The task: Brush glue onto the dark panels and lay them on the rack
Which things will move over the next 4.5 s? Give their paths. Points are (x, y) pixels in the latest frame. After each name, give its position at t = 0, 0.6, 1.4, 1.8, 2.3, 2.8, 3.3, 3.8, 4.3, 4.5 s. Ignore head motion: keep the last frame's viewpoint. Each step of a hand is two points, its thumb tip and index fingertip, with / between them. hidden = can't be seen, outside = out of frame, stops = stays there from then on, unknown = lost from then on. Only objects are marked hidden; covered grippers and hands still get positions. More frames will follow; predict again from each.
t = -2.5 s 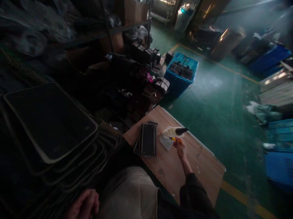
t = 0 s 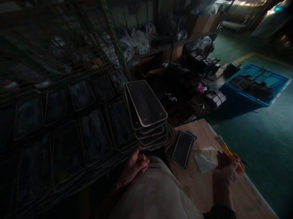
yellow-handled glue brush: (229, 153) (211, 122) (189, 102) (182, 97) (151, 87) (146, 93) (154, 126) (138, 83) (131, 86) (132, 91)
dark rounded panel: (145, 102) (145, 102) (145, 102) (144, 106) (143, 115) stops
left hand: (148, 159)/(146, 155) (128, 167)/(130, 165) (136, 133)/(142, 123) (133, 132)/(140, 123) (132, 144)/(125, 133) (130, 135)/(133, 139) stops
right hand: (238, 160)/(236, 155) (221, 129)/(220, 123) (196, 106)/(195, 100) (189, 103)/(188, 94) (155, 89)/(152, 87) (149, 95)/(146, 94) (162, 123)/(155, 125) (140, 79)/(140, 80) (134, 84)/(133, 85) (134, 90)/(132, 90)

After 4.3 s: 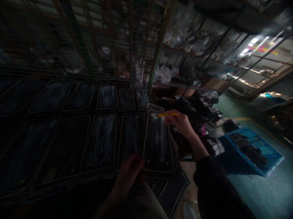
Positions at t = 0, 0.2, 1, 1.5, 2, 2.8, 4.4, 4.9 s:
yellow-handled glue brush: (163, 115) (162, 119) (172, 122) (172, 135) (172, 125) (170, 178) hidden hidden
dark rounded panel: (158, 139) (158, 140) (157, 140) (157, 139) (158, 140) (157, 142) outside outside
left hand: (146, 159)/(143, 164) (145, 159)/(142, 164) (145, 160)/(142, 165) (145, 160)/(142, 165) (144, 162)/(142, 165) (144, 162)/(142, 166) outside outside
right hand: (169, 116)/(165, 115) (165, 119)/(162, 118) (179, 121)/(174, 120) (178, 139)/(172, 135) (176, 128)/(172, 125) (180, 184)/(172, 176) unknown

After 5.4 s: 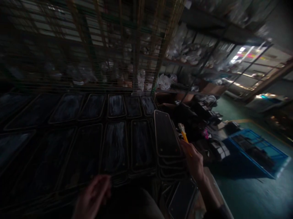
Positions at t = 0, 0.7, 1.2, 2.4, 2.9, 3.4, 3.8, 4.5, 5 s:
yellow-handled glue brush: (185, 137) (176, 117) (187, 146) (180, 143) (175, 128) (169, 120) (168, 116) (185, 149) (178, 147)
right hand: (184, 148)/(180, 141) (177, 119)/(173, 116) (193, 151)/(186, 148) (187, 145)/(181, 143) (182, 125)/(178, 125) (175, 114)/(171, 116) (172, 117)/(169, 116) (192, 144)/(188, 148) (187, 141)/(182, 142)

